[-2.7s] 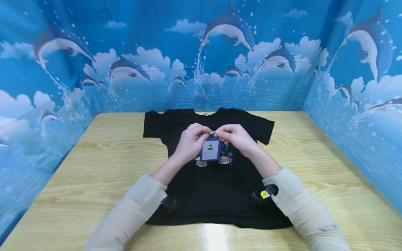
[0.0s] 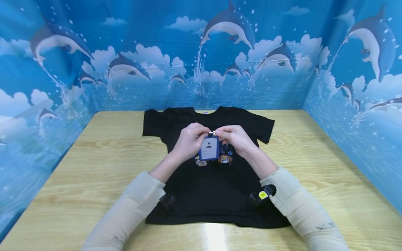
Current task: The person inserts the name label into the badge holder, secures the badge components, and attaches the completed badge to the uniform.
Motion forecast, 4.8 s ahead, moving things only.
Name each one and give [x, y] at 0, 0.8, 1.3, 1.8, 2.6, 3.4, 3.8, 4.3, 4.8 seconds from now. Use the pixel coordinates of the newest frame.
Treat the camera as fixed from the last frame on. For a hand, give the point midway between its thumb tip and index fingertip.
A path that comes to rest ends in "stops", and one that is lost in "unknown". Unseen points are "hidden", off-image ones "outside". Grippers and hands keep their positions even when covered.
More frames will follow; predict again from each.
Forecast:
blue badge holder with pin clip: [209, 147] [210, 148] [209, 147] [209, 147] [197, 145] [183, 150] [185, 146] [184, 145] [181, 145]
left hand: [209, 133] [209, 131] [208, 129] [207, 127] [197, 123] [183, 122] [185, 117] [182, 117] [177, 120]
right hand: [215, 133] [215, 131] [214, 131] [213, 130] [203, 126] [189, 127] [191, 121] [187, 121] [188, 123]

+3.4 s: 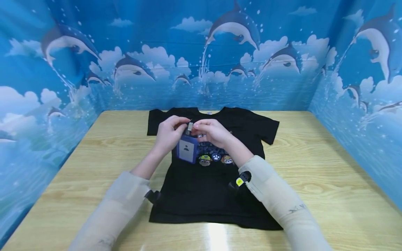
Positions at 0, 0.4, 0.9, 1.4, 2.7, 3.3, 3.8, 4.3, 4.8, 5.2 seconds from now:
left hand: [187, 122] [189, 117] [186, 117] [181, 120] [175, 126] [175, 125] [176, 125] [178, 125] stops

